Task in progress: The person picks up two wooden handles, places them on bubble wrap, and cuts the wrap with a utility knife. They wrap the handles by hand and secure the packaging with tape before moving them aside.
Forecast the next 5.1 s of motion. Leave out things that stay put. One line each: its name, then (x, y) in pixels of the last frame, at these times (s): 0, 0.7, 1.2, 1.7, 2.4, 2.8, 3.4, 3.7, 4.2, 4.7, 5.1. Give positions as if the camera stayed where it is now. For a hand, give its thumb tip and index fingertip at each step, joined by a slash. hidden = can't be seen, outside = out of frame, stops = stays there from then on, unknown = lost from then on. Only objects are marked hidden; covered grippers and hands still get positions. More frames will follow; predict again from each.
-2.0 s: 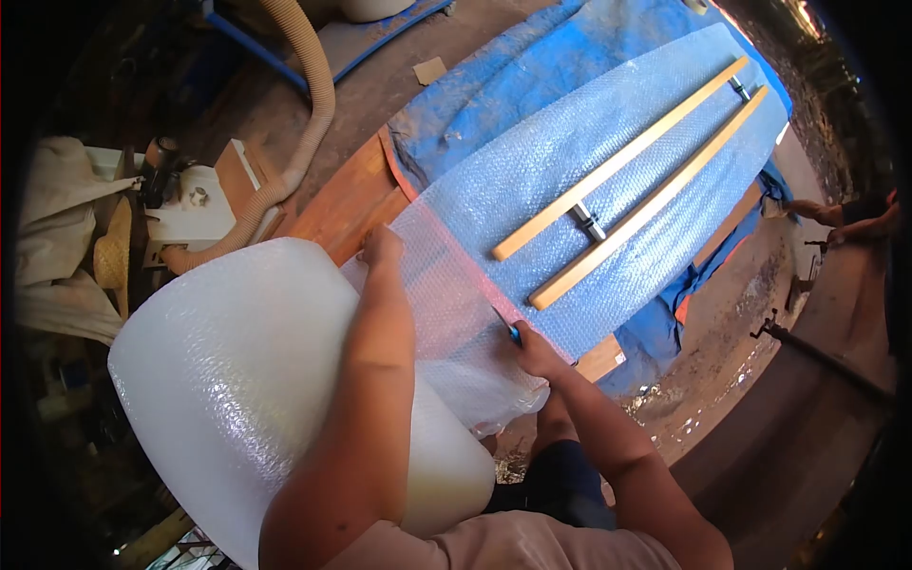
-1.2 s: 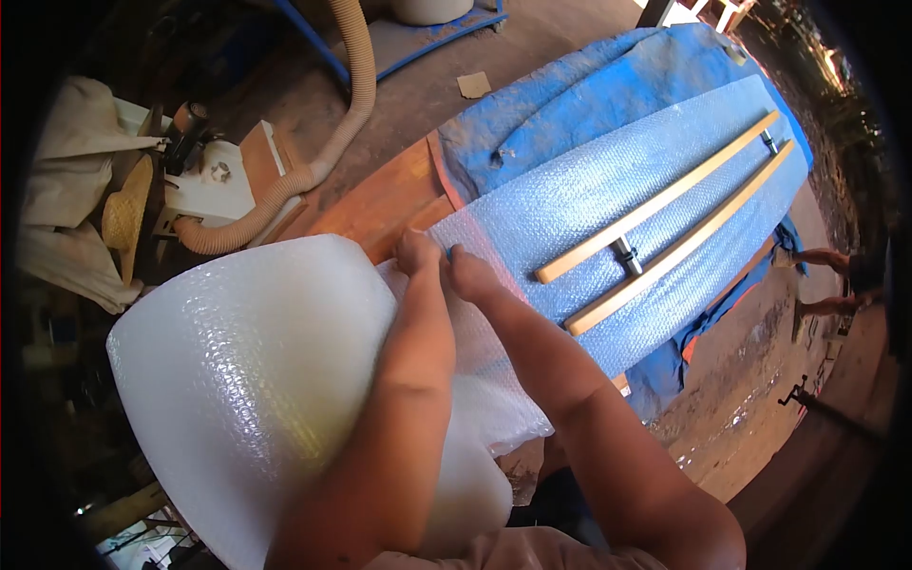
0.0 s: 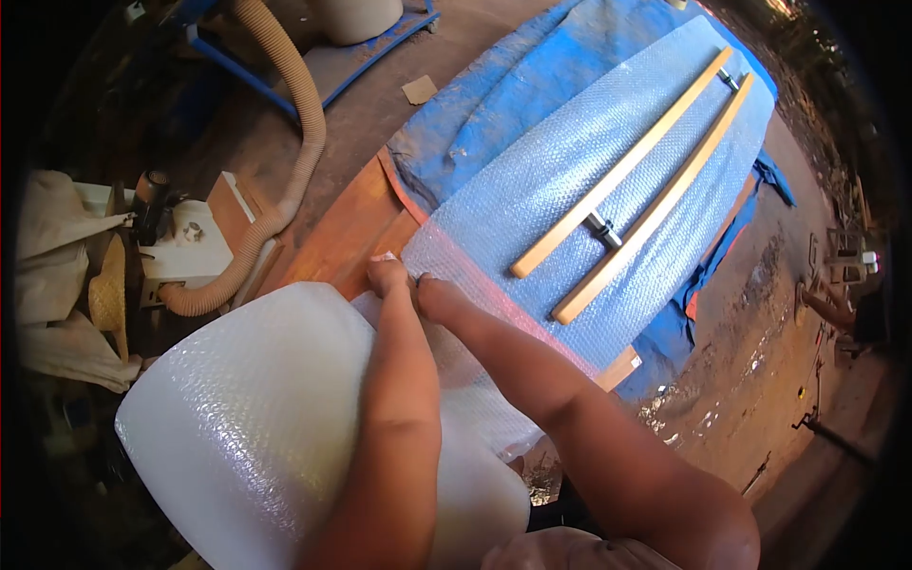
blue utility knife: hidden hidden (471, 338) (497, 375) (503, 381) (538, 422) (523, 418) (543, 428) (523, 413) (561, 441) (623, 425)
bubble wrap sheet: (610, 192) (611, 189) (610, 193) (610, 196) (607, 198) (596, 207) (584, 217) (578, 219) (583, 210) (662, 163) (662, 163)
left hand: (386, 258)/(387, 259) (379, 254)/(381, 256) (378, 255)/(376, 254) (374, 259)/(372, 257) (370, 258)/(369, 255) (371, 256)/(367, 256) (374, 256)/(372, 254) (375, 255)/(370, 256) (375, 258)/(372, 259) (369, 225)/(365, 230) (552, 238)/(548, 219)
right hand: (421, 298)/(429, 290) (433, 307)/(435, 300) (482, 357)/(486, 352) (512, 395)/(517, 389) (520, 402)/(522, 397) (551, 442)/(558, 435) (551, 440)/(557, 432) (570, 440)/(572, 434) (555, 440)/(559, 436) (604, 460)/(620, 434) (659, 492)/(664, 484)

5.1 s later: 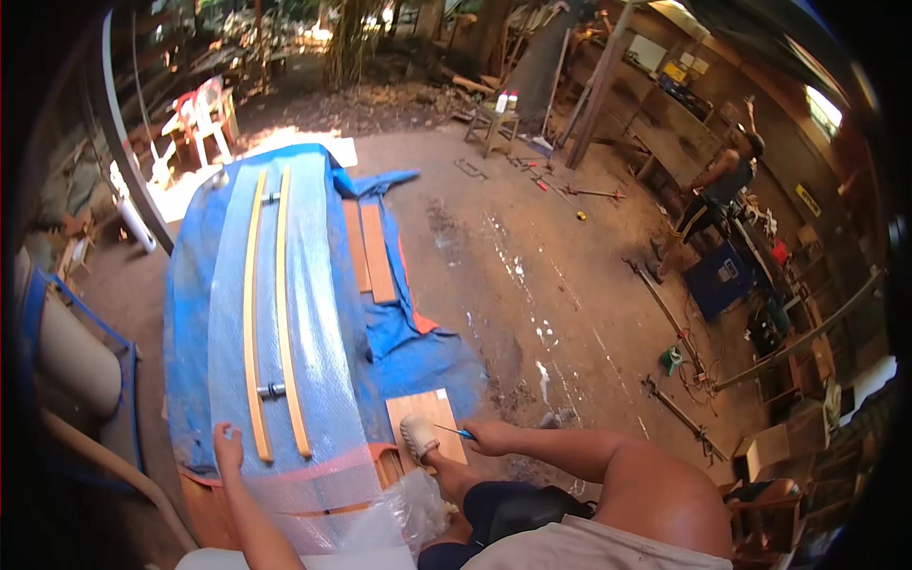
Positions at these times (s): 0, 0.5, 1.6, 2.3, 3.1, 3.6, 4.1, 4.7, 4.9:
blue utility knife: (462, 433) (548, 408) (556, 317) (405, 233) (307, 528) stops
left hand: (236, 431)/(227, 425) (316, 452)/(305, 442) (445, 418)/(433, 418) (420, 241)/(413, 242) (332, 531)/(335, 548) (337, 354)/(330, 364) (335, 330)/(329, 343) (317, 224)/(313, 231) (310, 233)/(307, 241)
right hand: (468, 443)/(470, 434) (581, 427)/(580, 419) (577, 317)/(580, 321) (392, 216)/(387, 228) (419, 227)/(421, 224) (403, 210)/(404, 209) (403, 187)/(405, 187) (370, 144)/(372, 145) (387, 145)/(391, 146)

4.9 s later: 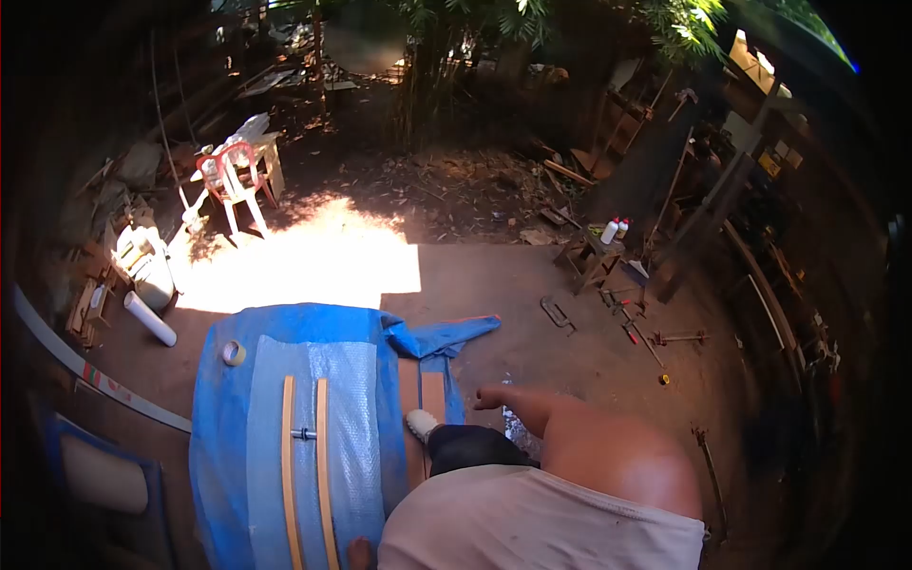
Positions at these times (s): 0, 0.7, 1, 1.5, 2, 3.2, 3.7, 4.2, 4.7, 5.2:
joined pair of wooden handles: (308, 492) (308, 492) (314, 537) (313, 542) (312, 552) (333, 547) (333, 548) (342, 546) stops
bubble wrap sheet: (316, 482) (316, 482) (316, 482) (316, 482) (316, 482) (316, 482) (316, 482) (316, 482) (308, 553) outside
left hand: (365, 532)/(360, 531) (410, 507)/(408, 520) (351, 544)/outside (357, 546)/outside (357, 550)/outside (343, 569)/outside outside (344, 561)/outside (344, 558)/outside (345, 559)/outside
right hand: (472, 410)/(476, 398) (340, 413)/(334, 408) (339, 508)/(323, 514) (338, 542)/(323, 549) (333, 541)/(323, 549) (306, 523)/(297, 525) (313, 521)/(297, 524) (281, 494)/(268, 489) (259, 488)/(240, 484) (280, 494)/(277, 505)

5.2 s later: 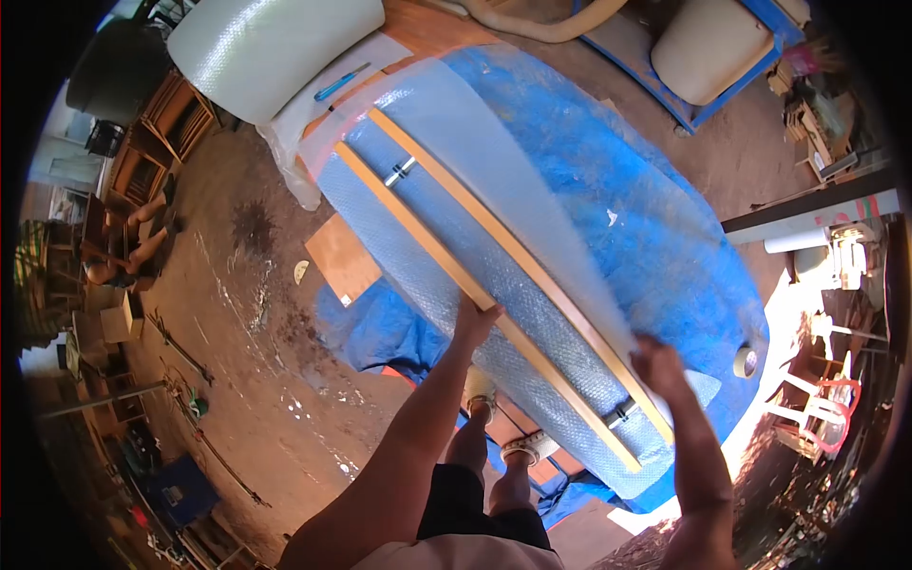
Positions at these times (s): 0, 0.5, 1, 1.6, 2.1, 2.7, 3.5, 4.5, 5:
bubble wrap sheet: (513, 264) (511, 302) (522, 327) (513, 319) (509, 311) (510, 308) (508, 316) (507, 310) (464, 254)
left hand: (500, 308)/(484, 289) (481, 244)/(459, 217) (447, 259)/(445, 266) (439, 264)/(442, 272) (439, 266)/(443, 273) (432, 224)/(420, 212) (404, 226)/(404, 234) (405, 261)/(380, 243) (383, 169)/(376, 148)
right hand: (637, 355)/(631, 335) (584, 402)/(579, 380) (636, 466)/(638, 460) (614, 467)/(636, 441) (668, 444)/(703, 427) (640, 440)/(655, 406) (655, 471)/(660, 464) (620, 487)/(632, 476) (409, 93)/(431, 109)

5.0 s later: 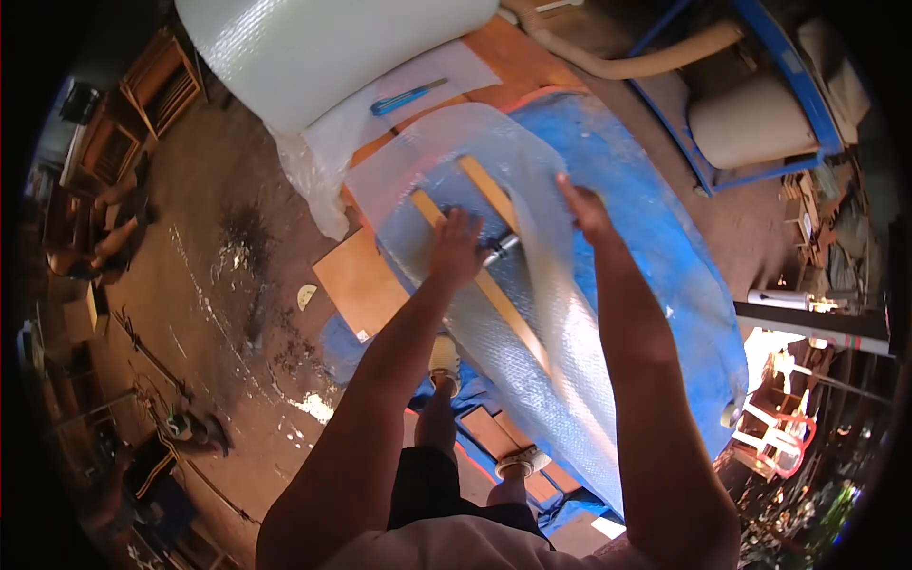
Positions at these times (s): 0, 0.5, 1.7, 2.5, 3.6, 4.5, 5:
joined pair of wooden handles: (563, 349) (563, 349) (563, 349) (535, 342) (516, 327) stops
bubble wrap sheet: (542, 335) (480, 289) (583, 384) (584, 389) (603, 406) (597, 404) (594, 403)
left hand: (489, 250)/(481, 219) (403, 190)/(417, 186) (556, 390)/(551, 388) (577, 422)/(572, 411) (528, 304)/(521, 313) (510, 301)/(500, 309) (504, 299)/(496, 305)
right hand: (558, 181)/(560, 193) (416, 194)/(420, 185) (597, 422)/(617, 402) (633, 411)/(645, 391) (639, 497)/(634, 510) (647, 504)/(643, 502) (651, 502)/(640, 494)

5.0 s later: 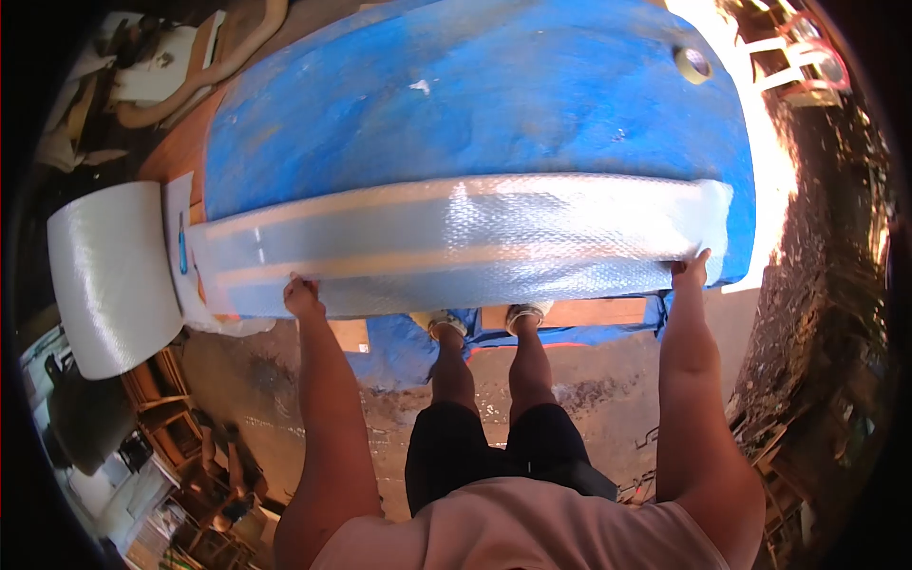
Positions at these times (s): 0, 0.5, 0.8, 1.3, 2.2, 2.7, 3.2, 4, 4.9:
bubble wrap sheet: (449, 242) (390, 248) (381, 250) (377, 250) (385, 244) (396, 247) (426, 243) (470, 239) (537, 235)
left hand: (292, 272)/(296, 279) (294, 274)/(290, 278) (269, 272)/(276, 278) (274, 272)/(279, 280) (417, 258)/(437, 266) (416, 262)/(438, 269) (418, 262)/(433, 263) (418, 260)/(428, 261) (419, 260)/(425, 259)
right hand: (708, 249)/(688, 250) (665, 246)/(655, 256) (661, 245)/(648, 253) (635, 248)/(625, 256) (400, 207)/(412, 182) (401, 200)/(416, 181) (403, 201)/(418, 180) (712, 263)/(690, 272) (708, 245)/(702, 249)

